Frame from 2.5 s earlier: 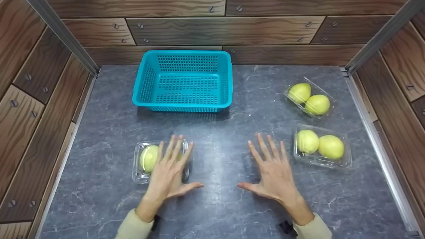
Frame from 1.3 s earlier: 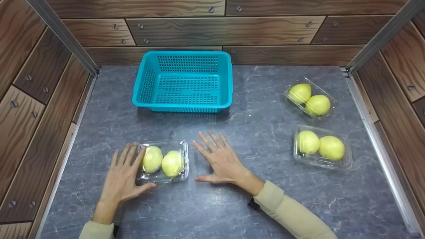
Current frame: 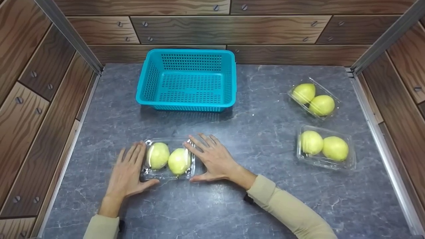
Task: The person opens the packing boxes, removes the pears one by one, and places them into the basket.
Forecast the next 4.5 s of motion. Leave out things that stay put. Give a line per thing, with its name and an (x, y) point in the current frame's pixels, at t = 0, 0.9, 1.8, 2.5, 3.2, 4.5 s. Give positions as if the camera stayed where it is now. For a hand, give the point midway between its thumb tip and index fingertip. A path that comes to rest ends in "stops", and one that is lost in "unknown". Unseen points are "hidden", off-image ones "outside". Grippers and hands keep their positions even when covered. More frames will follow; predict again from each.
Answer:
clear plastic clamshell box: (169, 159) (182, 157) (195, 154) (207, 150) stops
yellow-green pear: (158, 155) (171, 151) (185, 147) (196, 144) stops
left hand: (161, 164) (174, 158) (187, 154) (199, 150) (200, 151) (183, 159)
right hand: (194, 163) (208, 160) (221, 161) (233, 157) (240, 154) (242, 152)

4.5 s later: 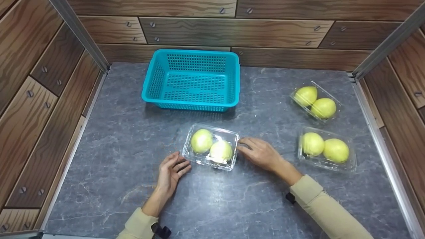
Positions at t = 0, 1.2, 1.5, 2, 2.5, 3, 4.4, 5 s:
left hand: (186, 156) (201, 163) (201, 163) (203, 162) (209, 164) stops
right hand: (244, 151) (242, 153) (242, 154) (242, 156) (240, 158) (239, 160) (234, 166) (236, 165)

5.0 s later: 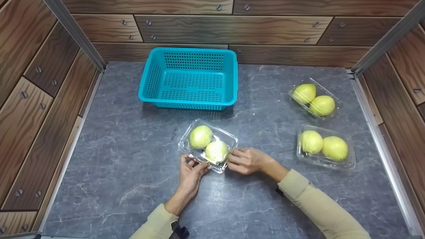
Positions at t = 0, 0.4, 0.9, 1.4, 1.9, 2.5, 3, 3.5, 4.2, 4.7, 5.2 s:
clear plastic clamshell box: (209, 146) (209, 146) (209, 147) (211, 146) (213, 144) (214, 142) (213, 141) (214, 140) (214, 139) (212, 141) (212, 144)
yellow-green pear: (201, 137) (201, 137) (201, 137) (201, 137) (201, 137) (201, 137) (201, 137) (201, 137) (202, 140) (200, 145) (199, 151)
left hand: (208, 161) (208, 161) (207, 163) (208, 163) (195, 155) (191, 143) (194, 134) (198, 130) (201, 131) (199, 138) (195, 145)
right hand: (234, 164) (234, 164) (236, 157) (245, 147) (248, 144) (250, 141) (250, 140) (251, 139) (252, 134) (250, 132) (248, 132)

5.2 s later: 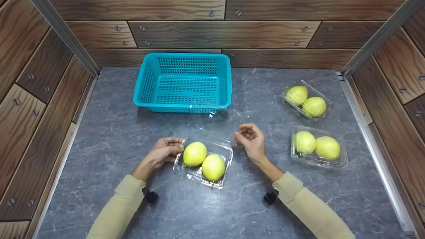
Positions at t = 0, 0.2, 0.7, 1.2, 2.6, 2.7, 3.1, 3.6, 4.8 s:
clear plastic clamshell box: (207, 147) (207, 149) (204, 154) (201, 156) (197, 153) stops
yellow-green pear: (195, 154) (194, 158) (191, 166) (189, 168) (186, 162) stops
left hand: (191, 149) (190, 153) (188, 163) (184, 166) (182, 162) (182, 162) (182, 162) (182, 162) (179, 148)
right hand: (243, 134) (240, 135) (237, 137) (233, 137) (226, 132) (226, 133) (228, 143) (227, 153) (227, 160)

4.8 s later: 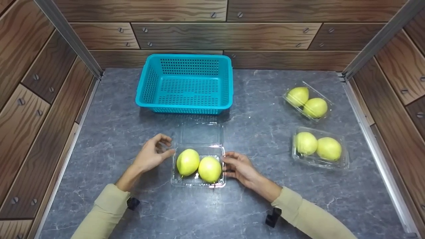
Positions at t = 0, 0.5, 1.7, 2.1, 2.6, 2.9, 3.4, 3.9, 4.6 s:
yellow-green pear: (188, 162) (188, 162) (190, 163) (190, 164) (190, 164) (190, 163) (191, 161) (191, 142) (186, 112)
left hand: (181, 148) (194, 156) (201, 171) (199, 172) (201, 170) (200, 169) (200, 167) (201, 150) (197, 120)

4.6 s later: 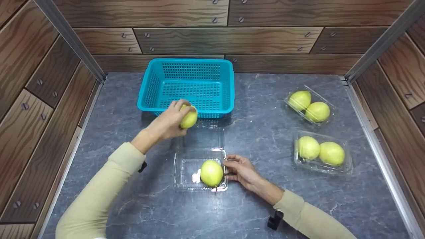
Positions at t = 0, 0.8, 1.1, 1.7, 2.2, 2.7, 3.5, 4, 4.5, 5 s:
yellow-green pear: (187, 116) (182, 98) (179, 95) (175, 94) (172, 96) (171, 98) (167, 101) stops
left hand: (198, 125) (193, 103) (190, 100) (185, 98) (183, 99) (182, 99) (185, 99) (197, 115) (207, 135) (218, 156)

